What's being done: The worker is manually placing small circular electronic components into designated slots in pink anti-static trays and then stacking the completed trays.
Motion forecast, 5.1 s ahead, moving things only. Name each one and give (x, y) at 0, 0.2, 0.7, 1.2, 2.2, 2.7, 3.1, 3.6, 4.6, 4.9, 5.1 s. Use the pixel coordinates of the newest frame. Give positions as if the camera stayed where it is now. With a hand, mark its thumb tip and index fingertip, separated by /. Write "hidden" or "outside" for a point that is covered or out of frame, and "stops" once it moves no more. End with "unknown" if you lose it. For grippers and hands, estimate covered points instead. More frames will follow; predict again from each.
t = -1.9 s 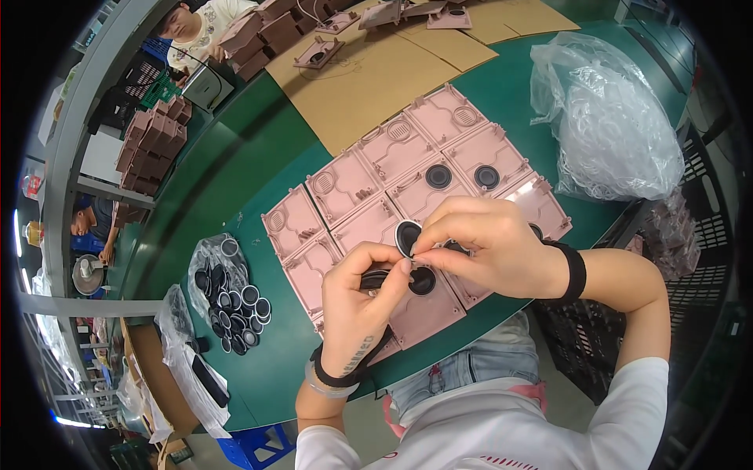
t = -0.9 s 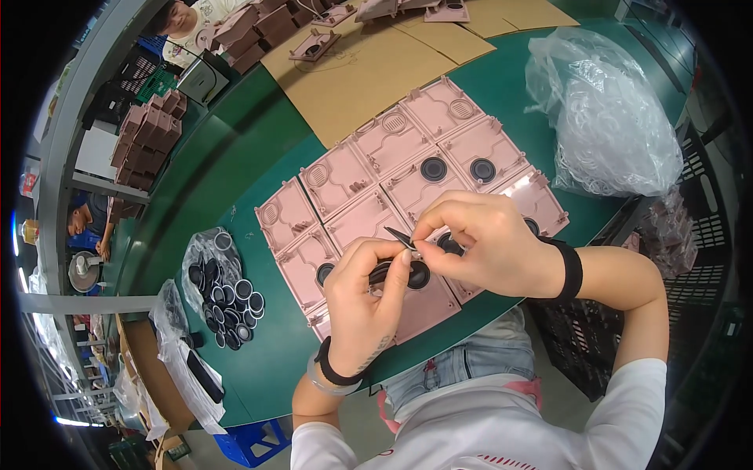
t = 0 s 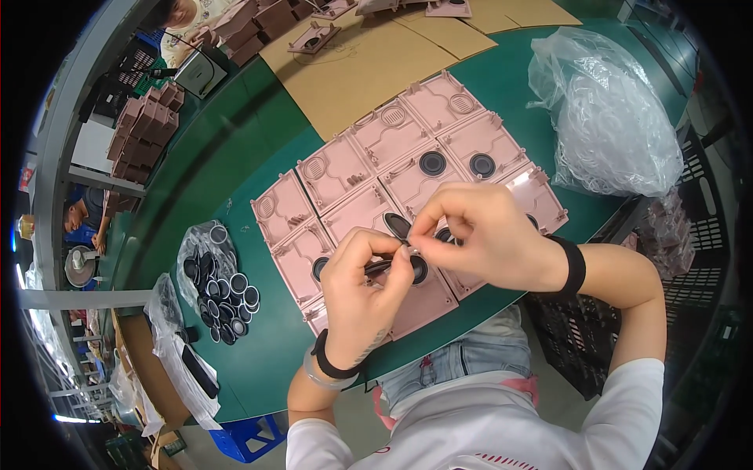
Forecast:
black round speaker disc: (398, 227) (411, 230) (407, 224) (472, 82) (465, 102) (465, 103) (462, 102) stops
black round speaker disc: (376, 267) (377, 268) (386, 269) hidden hidden hidden hidden (407, 269) (433, 186) (431, 196) (435, 202)
thin white backing rings: hidden (427, 225) (485, 154) (519, 110) hidden hidden hidden hidden hidden hidden hidden
left hand: (402, 250)/(395, 250) (405, 255)/(398, 255) (383, 234)/(390, 247) (460, 317)/(468, 288) (445, 323)/(460, 288) (445, 325)/(460, 288) (443, 324)/(459, 287) (398, 253)/(420, 241) (404, 221)/(418, 202) (418, 224)/(424, 216) (426, 228)/(435, 226)
right hand: (426, 240)/(426, 227) (431, 186)/(427, 177) (443, 245)/(436, 215) (480, 75)/(481, 77) (470, 97)/(475, 101) (469, 107)/(478, 100) (467, 108)/(469, 99) (453, 107)/(449, 95) (455, 182)/(453, 180) (453, 201)/(459, 187) (452, 228)/(454, 211)

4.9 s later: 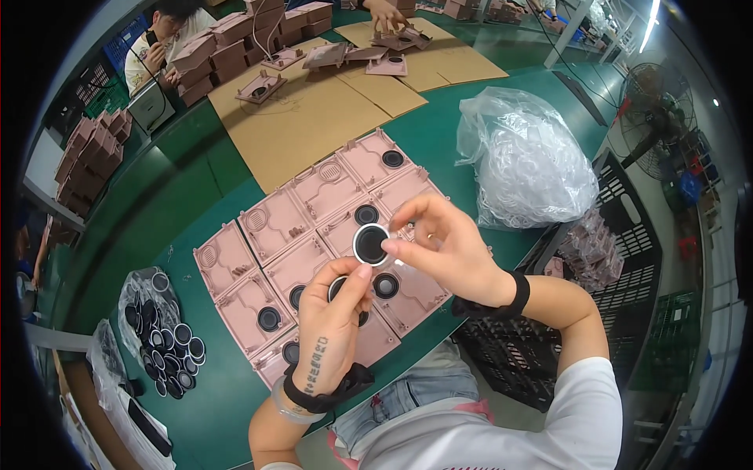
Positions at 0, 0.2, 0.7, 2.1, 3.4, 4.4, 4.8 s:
black round speaker disc: (372, 243) (376, 248) (376, 253) (374, 262) (373, 274) (332, 163) (330, 169)
black round speaker disc: (340, 289) (343, 293) (342, 297) (347, 303) (339, 293) (338, 291) (346, 295)
left hand: (362, 269)/(366, 262) (370, 272)/(376, 270) (374, 277)/(377, 275) (378, 284)/(376, 282) (362, 273)/(365, 279) (362, 267)/(367, 255) (376, 280)/(381, 271)
right hand: (392, 247)/(396, 234) (393, 270)/(393, 255) (395, 276)/(393, 264) (398, 282)/(399, 267) (419, 248)/(409, 230) (344, 156)/(347, 153) (339, 162)/(343, 162)

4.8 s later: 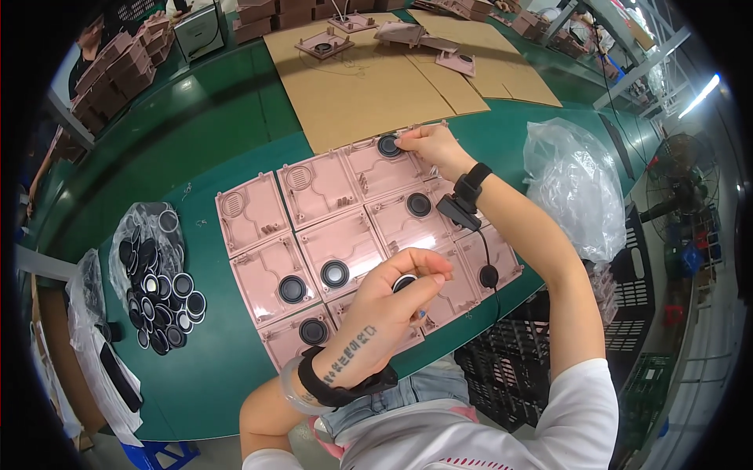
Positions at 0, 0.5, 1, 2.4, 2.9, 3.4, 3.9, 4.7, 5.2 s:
black round speaker disc: (405, 284) (407, 283) (407, 284) (392, 256) (430, 247) (436, 238) (430, 233) (424, 243) (425, 245)
left hand: (442, 276)/(446, 268) (442, 276)/(449, 273) (441, 277)/(448, 273) (341, 238)/(392, 207) (401, 244)/(420, 251) (417, 252)/(418, 248) (418, 252)/(423, 250) (426, 261)/(426, 257) (429, 266)/(429, 260)
right hand: (396, 142)/(399, 143) (396, 142)/(400, 143) (395, 149)/(404, 146) (409, 268)/(411, 246) (453, 239)/(452, 226) (445, 238)/(436, 216) (443, 255)/(445, 240) (448, 265)/(450, 249) (450, 265)/(454, 251)

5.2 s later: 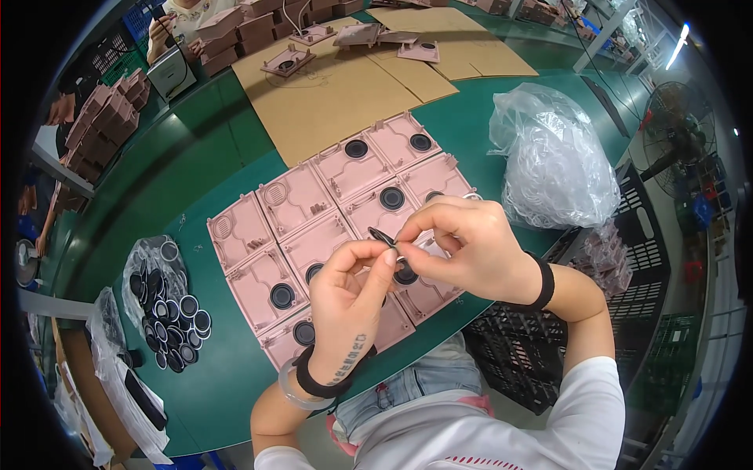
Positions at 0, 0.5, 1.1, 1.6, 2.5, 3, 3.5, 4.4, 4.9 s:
black round speaker disc: (382, 236) (381, 239) (397, 231) (403, 241) (288, 178) (282, 187) (281, 190) (274, 194) (274, 194)
thin white backing rings: (472, 197) (479, 206) (456, 229) (433, 252) hidden hidden hidden hidden hidden
left hand: (390, 256)/(391, 250) (392, 261)/(389, 258) (392, 261)/(390, 256) (390, 260)/(391, 256) (428, 321)/(439, 289) (436, 344)/(453, 317) (436, 341)/(453, 311) (263, 309)/(251, 286) (192, 303)/(186, 290)
right hand: (410, 252)/(411, 237) (410, 252)/(409, 239) (414, 219)/(419, 210) (458, 195)/(419, 176) (297, 171)/(303, 165) (288, 181)/(295, 179) (288, 187)/(294, 182) (288, 165)/(287, 160) (355, 251)/(342, 247)

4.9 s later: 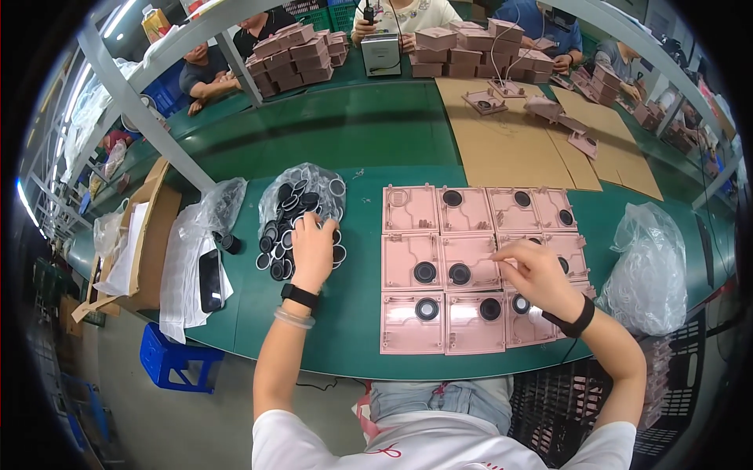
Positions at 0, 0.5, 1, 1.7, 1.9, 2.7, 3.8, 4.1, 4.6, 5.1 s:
black round speaker disc: hidden (521, 283) (526, 263) (524, 264) (524, 264) (521, 265) (517, 265) (518, 270) (522, 265) (486, 226)
thin white backing rings: hidden hidden hidden (541, 279) (540, 279) hidden hidden (543, 275) (572, 256) hidden
left hand: (329, 238)/(333, 224) (506, 283)/(507, 267) (510, 277)/(510, 271) (507, 277)/(509, 274) (507, 277)/(509, 274) (505, 277)/(505, 277) (509, 282)/(505, 280) (504, 282)/(500, 282) (504, 269)/(504, 274) (405, 241)/(401, 213)
right hand: (504, 266)/(498, 258) (524, 298)/(526, 283) (534, 273)/(539, 263) (523, 284)/(527, 272) (523, 282)/(527, 271) (522, 284)/(526, 273) (521, 284)/(528, 275) (546, 250)/(540, 243) (532, 280)/(536, 269) (495, 223)/(495, 220)

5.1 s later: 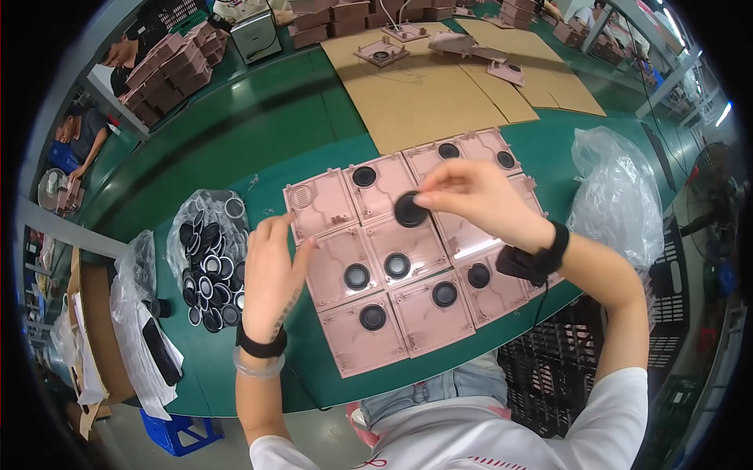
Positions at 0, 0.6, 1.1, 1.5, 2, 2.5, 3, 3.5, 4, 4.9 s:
black round speaker disc: (411, 209) (291, 192) (290, 197) (291, 197) stops
thin white backing rings: hidden hidden hidden hidden hidden hidden (354, 149) (352, 146) (346, 240) (397, 206)
right hand: (421, 201)/(421, 195) (305, 182)/(310, 179) (308, 187)/(313, 183) (309, 188)/(314, 183) (310, 197)/(315, 184) (311, 198)/(317, 182) (308, 196)/(323, 181) (296, 184)/(317, 168) (292, 175)/(301, 225) (386, 229)/(374, 215)

